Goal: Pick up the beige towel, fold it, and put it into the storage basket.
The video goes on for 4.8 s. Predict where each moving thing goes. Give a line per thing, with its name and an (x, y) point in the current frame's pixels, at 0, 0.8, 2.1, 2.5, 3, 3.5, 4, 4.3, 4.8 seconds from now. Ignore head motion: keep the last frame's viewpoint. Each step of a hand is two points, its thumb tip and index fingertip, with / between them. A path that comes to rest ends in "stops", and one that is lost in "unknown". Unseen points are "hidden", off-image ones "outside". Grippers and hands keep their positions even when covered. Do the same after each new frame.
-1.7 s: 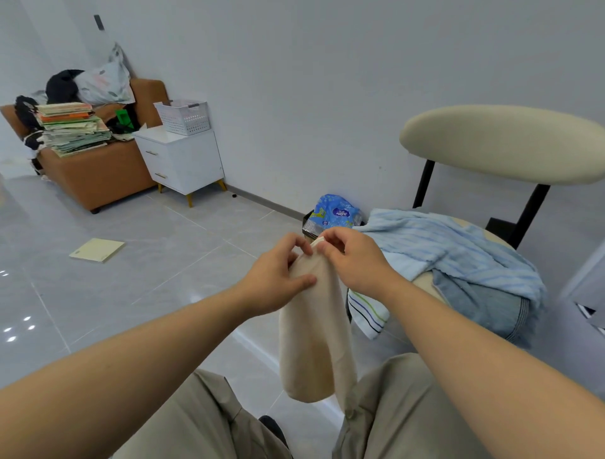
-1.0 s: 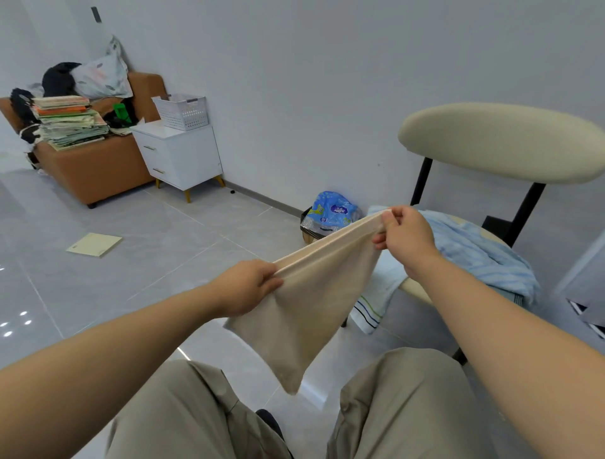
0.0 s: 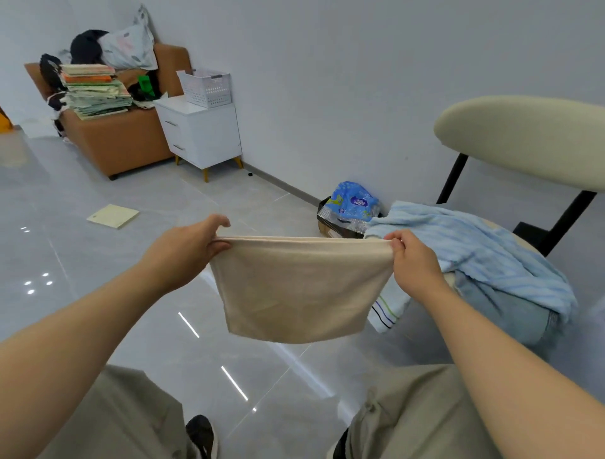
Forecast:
beige towel: (301, 287) (285, 285) (283, 316) (290, 318) (291, 316) (292, 319) (287, 320) (301, 324) (299, 314)
left hand: (228, 239)/(222, 231) (227, 245)/(225, 250) (276, 285)/(273, 259) (294, 283)/(293, 272) (296, 283)/(300, 277) (299, 276)/(294, 281) (293, 284)/(298, 276) (265, 288)/(272, 282) (274, 297)/(273, 304)
right hand: (396, 239)/(385, 243) (354, 268)/(354, 267) (300, 295)/(295, 287) (299, 287)/(298, 271) (308, 282)/(305, 269) (306, 288)/(301, 275) (301, 288)/(298, 267) (310, 286)/(306, 280) (312, 287)/(308, 282)

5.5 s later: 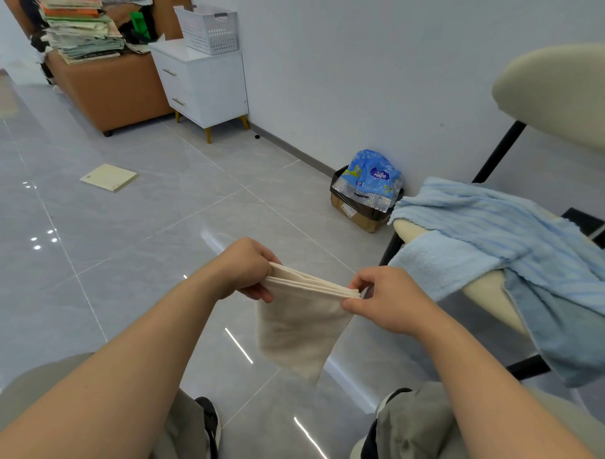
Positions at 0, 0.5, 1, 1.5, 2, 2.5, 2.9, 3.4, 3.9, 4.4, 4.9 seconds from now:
beige towel: (301, 320) (317, 313) (335, 347) (312, 345) (316, 313) (305, 293) (298, 279) (292, 275) stops
left hand: (253, 273)/(282, 278) (283, 298)/(294, 281) (324, 315)/(319, 302) (331, 297)/(330, 285) (274, 246)/(282, 245) (225, 252)/(239, 246) (229, 234)/(231, 240) (220, 230)/(223, 237) (222, 231)/(227, 238) stops
right hand: (344, 302)/(351, 298) (355, 292)/(359, 290) (332, 305)/(334, 294) (325, 308)/(341, 314) (351, 326)/(355, 317) (372, 299)/(368, 295) (375, 293)/(367, 291) (364, 297)/(360, 289) (371, 306)/(363, 312) (373, 309)/(364, 320) (347, 315)/(364, 325)

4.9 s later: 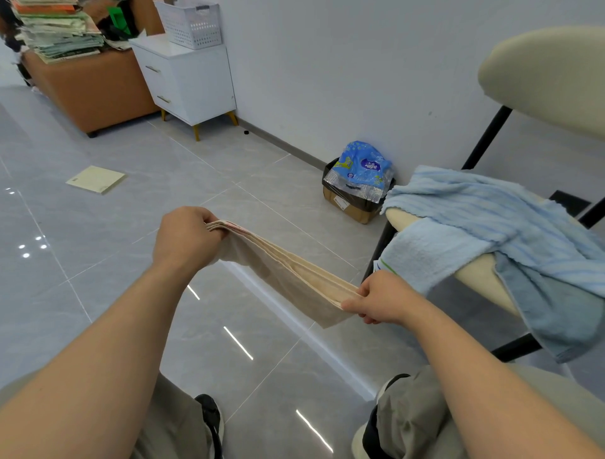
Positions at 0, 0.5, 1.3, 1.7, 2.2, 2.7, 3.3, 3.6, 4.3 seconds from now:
beige towel: (288, 272) (289, 274) (289, 297) (292, 289) (293, 286) (319, 245) (310, 280) (321, 260) (322, 293)
left hand: (214, 227)/(221, 232) (217, 228)/(223, 233) (209, 260)/(214, 265) (207, 264)/(202, 266) (207, 266)/(205, 265) (233, 212)/(243, 214) (237, 233)/(236, 239) (229, 230)/(238, 224) (255, 255)/(253, 235)
right hand: (343, 304)/(360, 314) (362, 297)/(368, 304) (362, 296)/(381, 306) (365, 285)/(361, 272) (354, 289)/(359, 276) (423, 205)/(427, 223) (386, 247)/(379, 251) (408, 225)/(408, 241) (408, 259)/(381, 259)

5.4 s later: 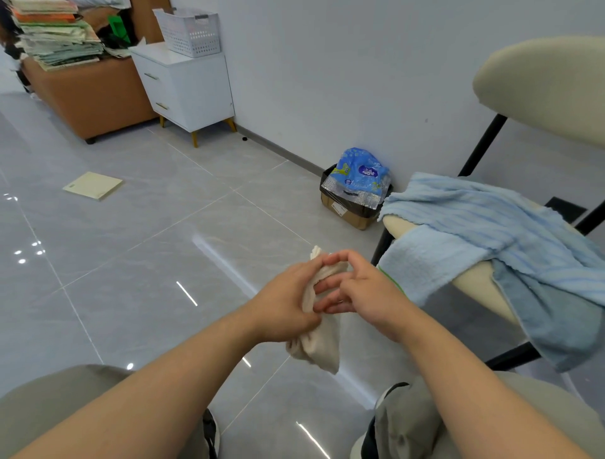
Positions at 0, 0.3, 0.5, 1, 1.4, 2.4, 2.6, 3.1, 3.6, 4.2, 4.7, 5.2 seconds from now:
beige towel: (320, 326) (304, 324) (307, 306) (296, 236) outside outside outside outside outside outside outside outside
left hand: (320, 316)/(332, 254) (293, 298)/(320, 242) (289, 294)/(313, 256) (267, 272)/(286, 272) outside outside outside outside outside outside (171, 3)/(188, 6) (177, 21)/(190, 19)
right hand: (341, 293)/(323, 266) (326, 299)/(311, 259) (320, 300)/(322, 292) (311, 262)/(319, 254) outside outside outside outside outside outside (186, 2)/(197, 7) (185, 20)/(201, 17)

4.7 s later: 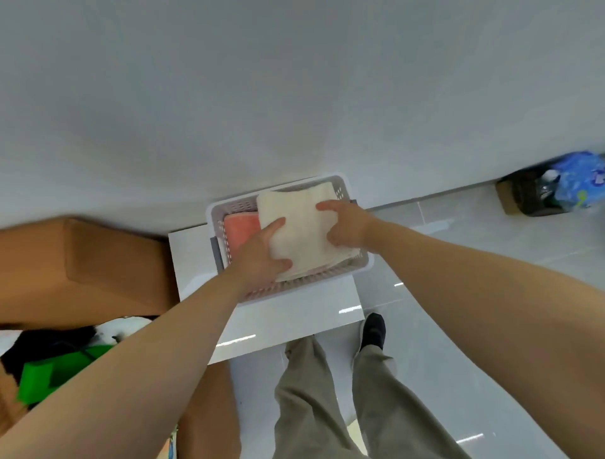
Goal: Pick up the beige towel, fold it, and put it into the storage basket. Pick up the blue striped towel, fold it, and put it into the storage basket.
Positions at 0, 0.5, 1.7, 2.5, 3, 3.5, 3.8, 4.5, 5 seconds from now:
beige towel: (302, 230) (305, 233) (450, 240) hidden hidden hidden hidden hidden hidden
left hand: (292, 262)/(283, 218) (296, 262)/(284, 225) (603, 284)/(583, 261) outside outside outside outside outside outside
right hand: (335, 233)/(318, 205) (338, 252)/(330, 208) outside outside outside outside outside outside outside

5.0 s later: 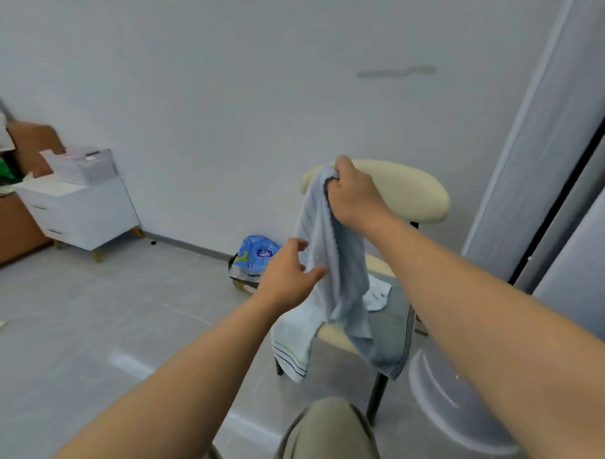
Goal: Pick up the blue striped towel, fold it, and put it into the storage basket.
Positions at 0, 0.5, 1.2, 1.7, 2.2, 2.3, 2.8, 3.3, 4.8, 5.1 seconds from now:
blue striped towel: (333, 251) (265, 302) (297, 284) (289, 266) (260, 274) (257, 283) (196, 366) (194, 390) stops
left hand: (325, 266)/(307, 242) (259, 247)/(236, 239) (181, 320)/(232, 263) (241, 297)/(215, 312) (242, 312)/(223, 337) (218, 325)/(204, 347) (122, 332)/(129, 334) (112, 370)/(131, 360) (171, 347)/(175, 336) (167, 343)/(172, 338)
right hand: (336, 176)/(339, 181) (259, 175)/(261, 184) (324, 130)/(316, 148) (289, 146)/(274, 174) (250, 188)/(234, 210) (250, 200)/(238, 223) (279, 323)/(278, 325) (231, 349)/(245, 363) (173, 351)/(176, 345) (183, 350)/(187, 351)

